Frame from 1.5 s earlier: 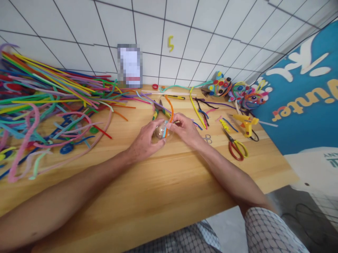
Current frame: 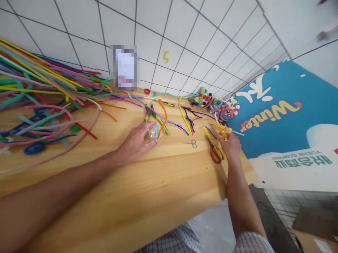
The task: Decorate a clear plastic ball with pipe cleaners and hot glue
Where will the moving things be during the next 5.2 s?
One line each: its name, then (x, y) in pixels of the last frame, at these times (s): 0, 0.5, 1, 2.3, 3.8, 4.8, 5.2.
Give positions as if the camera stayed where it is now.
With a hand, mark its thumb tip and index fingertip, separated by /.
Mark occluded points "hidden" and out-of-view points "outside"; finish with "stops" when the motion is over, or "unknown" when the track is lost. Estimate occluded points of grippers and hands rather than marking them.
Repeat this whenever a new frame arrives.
orange pipe cleaner: (165, 115) (169, 116) (166, 118) (165, 119) (163, 119) (160, 119) (155, 115)
yellow hot glue gun: (223, 131) (223, 131) (223, 131) (223, 131) (223, 131) (191, 122) (181, 127)
right hand: (216, 133)/(221, 134) (160, 131)/(160, 133) (158, 129)/(165, 135) (156, 133)/(164, 135) (212, 137)/(214, 145) (183, 130)/(189, 130) (175, 131)/(180, 128)

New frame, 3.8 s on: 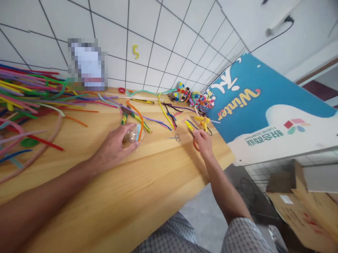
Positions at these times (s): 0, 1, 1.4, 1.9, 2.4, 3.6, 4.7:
orange pipe cleaner: (141, 118) (138, 118) (131, 114) stops
yellow hot glue gun: (203, 122) (170, 117) (161, 123) (157, 125) (158, 125) stops
right hand: (192, 128)/(195, 136) (163, 126)/(170, 125) (156, 128)/(160, 125) (158, 130)/(156, 123) (159, 130)/(156, 124) (160, 131)/(157, 127) (160, 132)/(157, 127)

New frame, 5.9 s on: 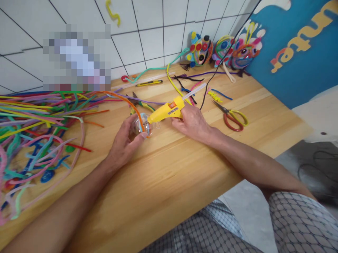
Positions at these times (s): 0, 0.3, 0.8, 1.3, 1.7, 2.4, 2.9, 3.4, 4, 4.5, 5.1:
orange pipe cleaner: (133, 105) (133, 105) (130, 104) (133, 104) (139, 102) (141, 99) (142, 99) (140, 102) (140, 103) stops
yellow hot glue gun: (168, 110) (169, 111) (215, 66) (224, 79) (232, 90) stops
left hand: (146, 132)/(140, 115) (147, 132)/(141, 115) (145, 133)/(139, 116) (145, 131)/(140, 115) (149, 132)/(145, 115) (150, 132)/(148, 116) (150, 132)/(148, 115) (145, 130)/(146, 115) (143, 130)/(145, 116) (147, 130)/(145, 116) (147, 132)/(144, 119)
right hand: (172, 115)/(166, 107) (173, 116)/(168, 111) (204, 82)/(207, 79) unknown

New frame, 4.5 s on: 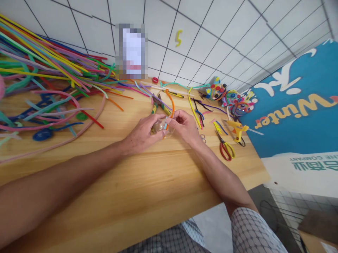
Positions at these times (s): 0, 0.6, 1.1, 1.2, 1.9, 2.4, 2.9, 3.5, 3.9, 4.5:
clear plastic ball with blue stripe: (164, 127) (163, 127) (163, 126) (163, 126) (162, 127) (162, 127) (160, 120) stops
orange pipe cleaner: (173, 108) (172, 108) (172, 108) (172, 108) (169, 109) (170, 110) (156, 102) stops
left hand: (165, 131)/(168, 119) (165, 133)/(166, 120) (166, 132)/(169, 119) (165, 131)/(169, 120) (167, 133)/(169, 120) (167, 133)/(168, 120) (162, 119)/(160, 111) stops
right hand: (162, 118)/(171, 122) (163, 119)/(171, 122) (163, 120)/(170, 122) (164, 121)/(169, 122) (164, 120)/(169, 122) (165, 120)/(168, 120) (167, 117)/(170, 113) (161, 126)/(166, 115) stops

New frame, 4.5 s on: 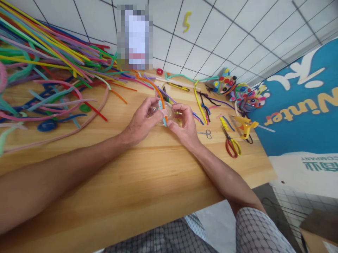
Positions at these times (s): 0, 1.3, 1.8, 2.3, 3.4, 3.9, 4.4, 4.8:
orange pipe cleaner: (161, 95) (165, 101) (162, 97) (157, 90) (161, 96) (162, 98) (162, 99) (160, 96)
small silver scissors: (206, 134) (206, 134) (204, 131) (176, 125) stops
left hand: (167, 111)/(164, 103) (171, 122)/(167, 112) (170, 116)/(168, 111) (165, 108)/(164, 106) (167, 113)/(166, 107) (168, 113)/(165, 107) (169, 113)/(165, 107) (166, 110)/(163, 107)
right hand: (165, 121)/(172, 108) (208, 124)/(208, 123) (203, 132)/(203, 133) (167, 125)/(170, 129) (166, 125)/(173, 130) (167, 125)/(174, 130) stops

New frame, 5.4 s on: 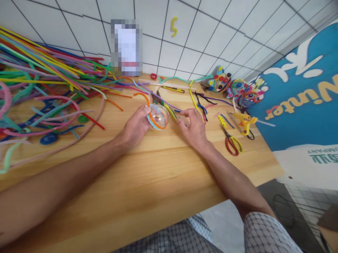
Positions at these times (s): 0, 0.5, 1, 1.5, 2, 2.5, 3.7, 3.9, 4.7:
clear plastic ball with blue stripe: (158, 117) (163, 122) (162, 122) (162, 123) (163, 126) (164, 127) stops
orange pipe cleaner: (147, 102) (156, 105) (158, 105) (156, 106) (164, 113) (167, 112) (169, 113) (171, 113) (174, 115)
left hand: (152, 105)/(154, 114) (162, 120)/(161, 114) (166, 127)/(162, 114) (164, 124)/(162, 114) (166, 133)/(166, 120) (168, 135)/(171, 122) (169, 137)/(168, 122) (169, 138)/(171, 120) (167, 137)/(172, 121)
right hand: (178, 121)/(179, 118) (163, 130)/(171, 120) (162, 131)/(171, 121) (163, 135)/(169, 121) (167, 134)/(168, 121) (165, 125)/(167, 126) (164, 126)/(167, 127) (165, 127)/(167, 125) (168, 125)/(169, 125)

